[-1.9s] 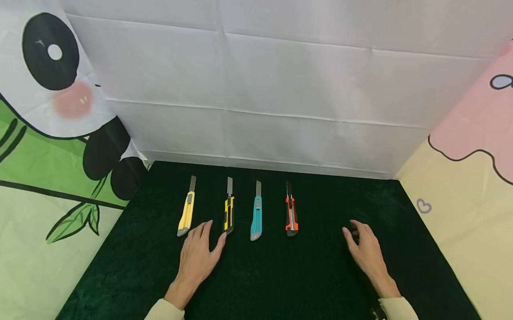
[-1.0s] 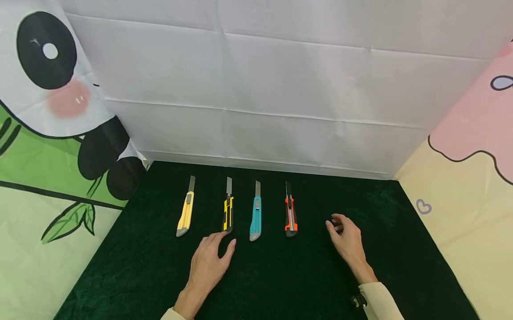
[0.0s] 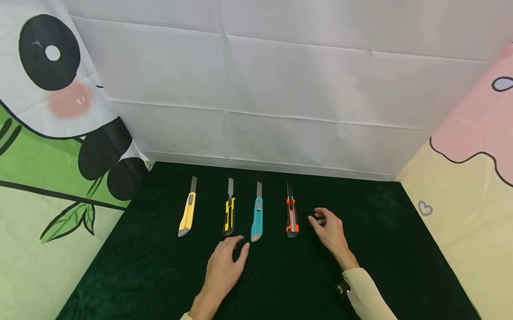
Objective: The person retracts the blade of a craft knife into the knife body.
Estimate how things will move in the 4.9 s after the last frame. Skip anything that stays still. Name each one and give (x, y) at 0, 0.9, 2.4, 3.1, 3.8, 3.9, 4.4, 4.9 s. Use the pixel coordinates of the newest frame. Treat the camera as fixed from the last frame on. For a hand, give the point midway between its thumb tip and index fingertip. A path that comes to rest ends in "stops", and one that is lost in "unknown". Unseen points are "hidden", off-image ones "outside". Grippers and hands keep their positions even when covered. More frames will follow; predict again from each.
orange and black craft knife: (292, 215) (292, 215) (291, 216) (293, 220) (298, 230) (298, 232) (294, 242) (290, 248)
left hand: (239, 240) (254, 246) (264, 250) (268, 245) (272, 240) (273, 239) (277, 236) (278, 233)
right hand: (304, 213) (290, 214) (286, 216) (289, 218) (293, 230) (293, 232) (289, 241) (285, 247)

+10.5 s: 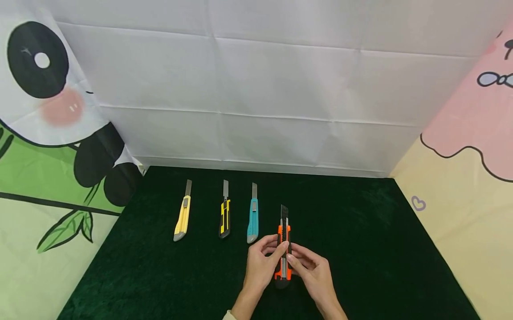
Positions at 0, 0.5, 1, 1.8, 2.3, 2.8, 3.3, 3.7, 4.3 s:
left hand: (276, 236) (277, 237) (278, 237) (280, 238) (280, 238) (282, 239) (281, 241) (282, 241) (285, 243)

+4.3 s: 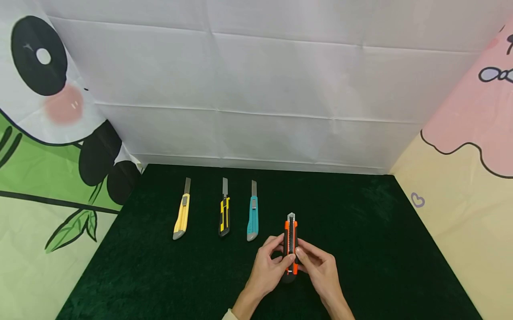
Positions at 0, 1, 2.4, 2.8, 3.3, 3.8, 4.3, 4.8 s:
orange and black craft knife: (290, 247) (297, 249) (314, 255) (316, 257) (316, 260) stops
left hand: (284, 241) (288, 241) (303, 248) (305, 250) (305, 253) stops
right hand: (290, 243) (297, 244) (313, 250) (314, 252) (314, 255) (313, 257) stops

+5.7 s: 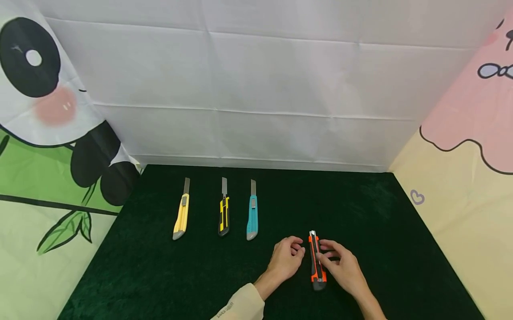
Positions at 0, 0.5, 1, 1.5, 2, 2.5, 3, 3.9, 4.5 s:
teal craft knife: (252, 214) (252, 214) (252, 214) (252, 214) (253, 213) (255, 213) (257, 214) (260, 218) (265, 223)
left hand: (297, 245) (285, 237) (267, 225) (254, 216) (246, 215) (247, 216) (249, 217) (251, 222) (256, 227)
right hand: (310, 246) (303, 237) (305, 245) (307, 249) (308, 250) (309, 251) (310, 251) (309, 247) (305, 242)

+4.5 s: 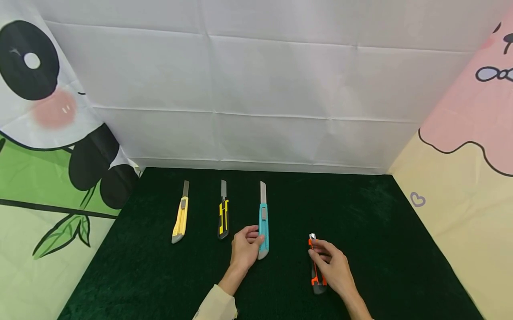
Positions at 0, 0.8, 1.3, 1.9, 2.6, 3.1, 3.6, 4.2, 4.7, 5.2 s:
teal craft knife: (264, 226) (275, 233) (282, 239) (286, 243) (284, 246) (280, 248) (279, 249) (275, 254) stops
left hand: (254, 230) (266, 238) (272, 245) (276, 248) (274, 239) (272, 230) (272, 228) (270, 233) stops
right hand: (303, 245) (294, 239) (287, 239) (284, 241) (280, 244) (277, 246) (276, 248) (273, 255) stops

